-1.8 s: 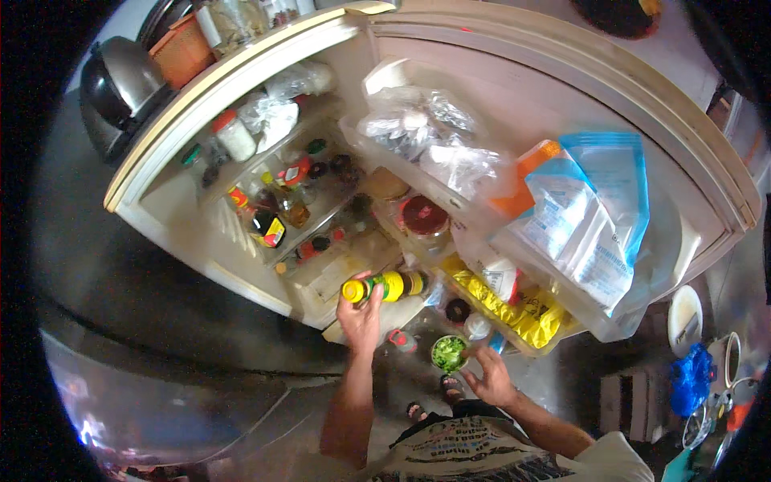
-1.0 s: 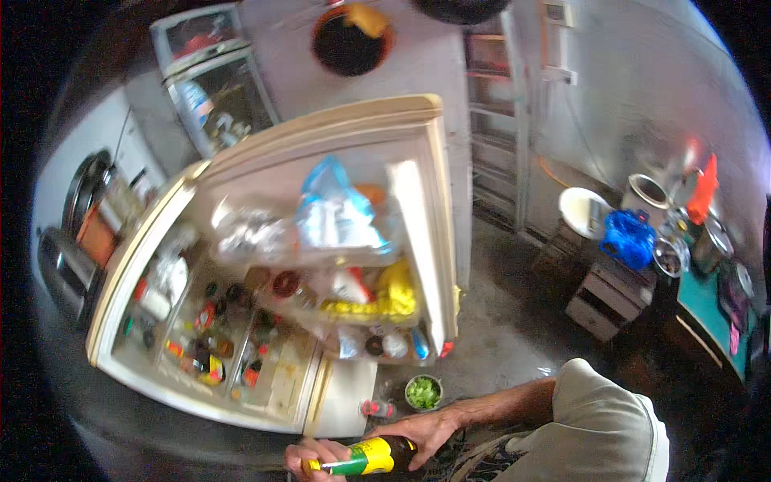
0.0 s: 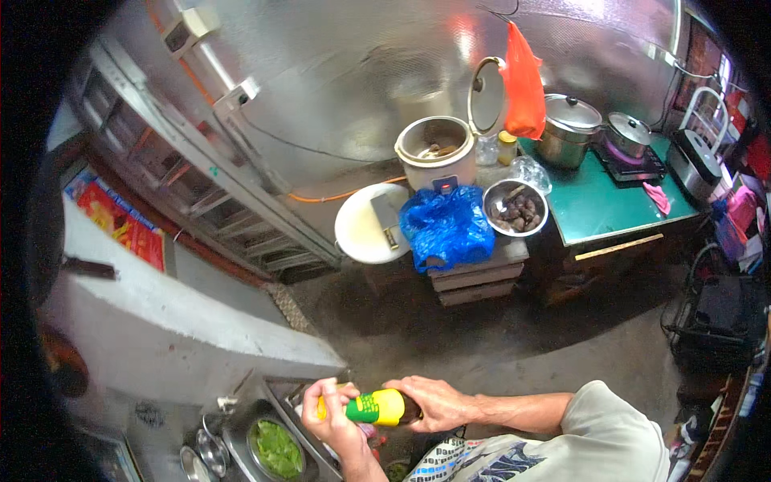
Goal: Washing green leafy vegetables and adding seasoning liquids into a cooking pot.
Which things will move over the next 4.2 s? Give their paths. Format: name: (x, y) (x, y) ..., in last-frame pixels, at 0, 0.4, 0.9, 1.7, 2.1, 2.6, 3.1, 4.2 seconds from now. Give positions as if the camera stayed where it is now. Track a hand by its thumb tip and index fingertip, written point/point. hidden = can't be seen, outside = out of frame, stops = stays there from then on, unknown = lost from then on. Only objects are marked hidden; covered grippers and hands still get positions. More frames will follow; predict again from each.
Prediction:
brown sauce bottle with green and yellow label: (388, 407) (420, 304) (471, 234) (490, 173) (486, 168) (483, 166) (488, 166) (492, 161)
yellow bottle cap: (322, 408) (376, 274) (394, 213) (414, 209) stops
left hand: (327, 381)/(331, 382) (378, 285)/(388, 261) (402, 219)/(401, 207) (416, 212)/(421, 207) stops
right hand: (406, 425)/(386, 385) (420, 331)/(424, 289) (460, 259)/(479, 226) (482, 187)/(503, 165) (477, 180)/(499, 161) (476, 178)/(497, 158) (483, 178)/(501, 156) (489, 172)/(505, 150)

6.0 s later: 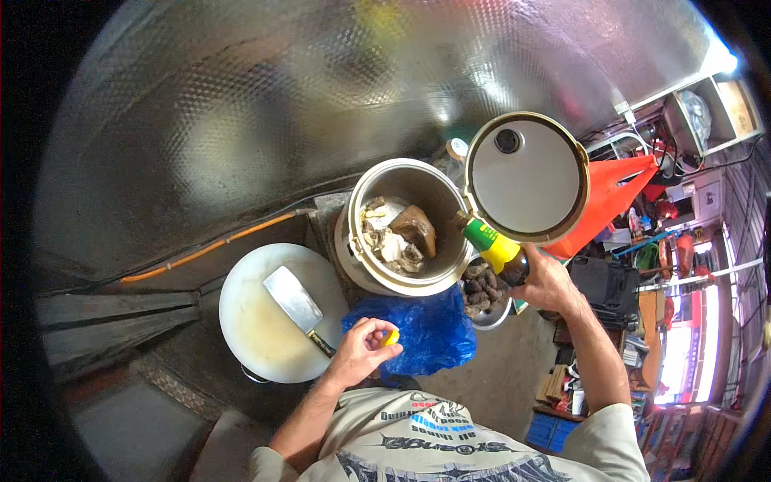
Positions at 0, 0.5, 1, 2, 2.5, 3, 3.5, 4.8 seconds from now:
brown sauce bottle with green and yellow label: (508, 260) (508, 253) (503, 246) (480, 289) (477, 281) (471, 275) (467, 270) (487, 286)
right hand: (516, 291)/(524, 248) (514, 284)/(523, 241) (503, 278)/(516, 238) (478, 322)/(487, 277) (479, 311)/(487, 271) (477, 306)/(484, 262) (476, 299)/(484, 262) (489, 316)/(497, 272)

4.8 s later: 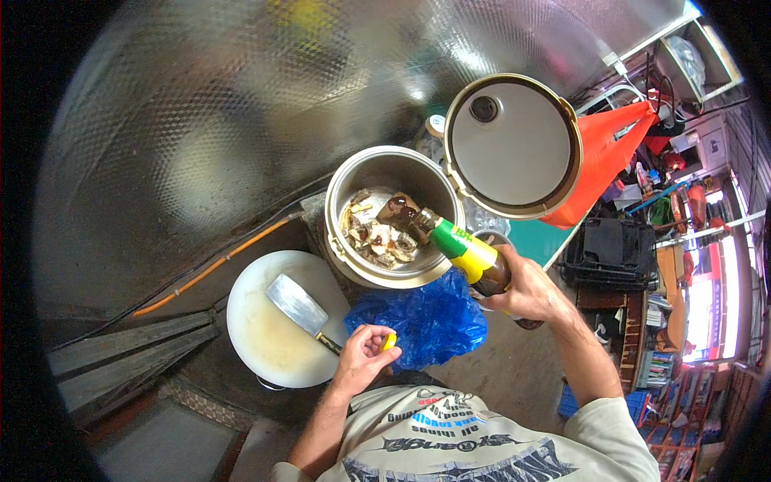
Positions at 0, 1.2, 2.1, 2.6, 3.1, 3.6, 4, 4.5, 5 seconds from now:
brown sauce bottle with green and yellow label: (483, 268) (485, 290) (466, 285) (467, 283) (467, 269) (461, 249) (455, 219) (452, 209) (459, 220)
right hand: (488, 301)/(493, 252) (494, 318)/(496, 268) (478, 313)/(476, 261) (479, 311)/(476, 259) (481, 301)/(479, 249) (471, 283)/(474, 233) (466, 253)/(472, 208) (461, 241)/(471, 200) (464, 251)/(471, 206)

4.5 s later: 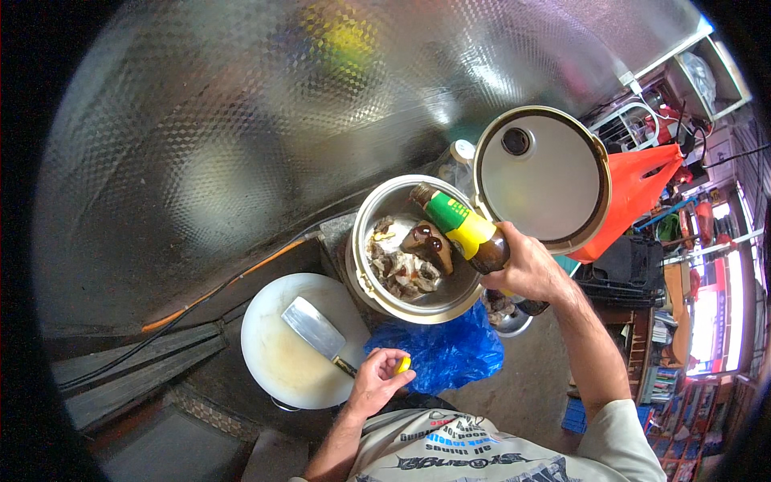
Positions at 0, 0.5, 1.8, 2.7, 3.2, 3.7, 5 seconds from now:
brown sauce bottle with green and yellow label: (481, 245) (487, 257) (505, 320) (503, 300) (503, 297) (512, 306) (514, 329)
yellow bottle cap: (402, 364) (403, 365) (411, 374) (410, 371) (409, 370) (411, 369) (417, 372)
right hand: (489, 278)/(499, 235) (492, 289)/(499, 241) (509, 348)/(512, 296) (506, 334)/(512, 281) (504, 333)/(510, 280) (511, 340)/(518, 290) (520, 363)/(523, 316)

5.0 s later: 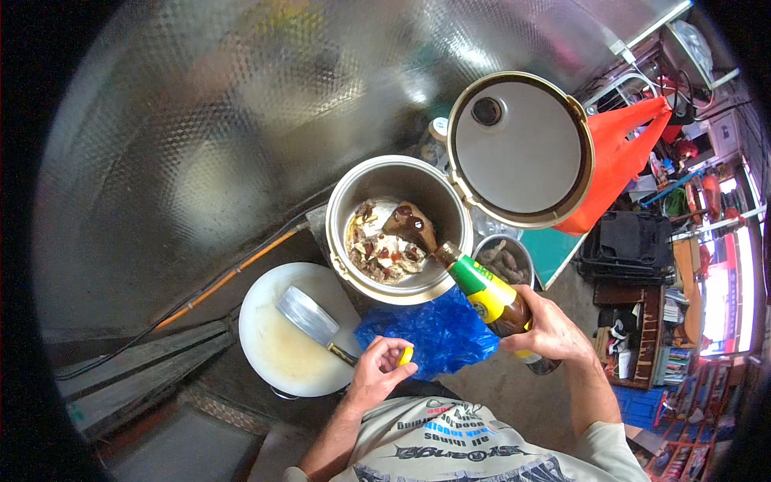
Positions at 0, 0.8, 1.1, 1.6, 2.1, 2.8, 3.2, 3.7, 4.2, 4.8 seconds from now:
brown sauce bottle with green and yellow label: (501, 308) (494, 315) (482, 317) (485, 309) (498, 318) (480, 375) (468, 386) (452, 390) (450, 410) (475, 413)
yellow bottle cap: (405, 355) (398, 352) (394, 351) (384, 355) (392, 359) (355, 422) (408, 452) (389, 425) (386, 433) (432, 431)
left hand: (416, 365)/(410, 345) (412, 360)/(404, 340) (407, 358)/(398, 338) (398, 362)/(384, 341) (406, 364)/(392, 343) (385, 452)/(345, 380) (445, 479)/(391, 408) (430, 429)/(378, 392) (408, 406)/(399, 397) (460, 408)/(460, 402)
right hand: (507, 345)/(511, 295) (498, 343)/(493, 300) (513, 336)/(460, 316) (524, 300)/(448, 317) (530, 306)/(468, 328) (517, 394)/(439, 358) (479, 414)/(461, 361) (465, 406)/(458, 360) (447, 417)/(439, 371) (475, 432)/(442, 381)

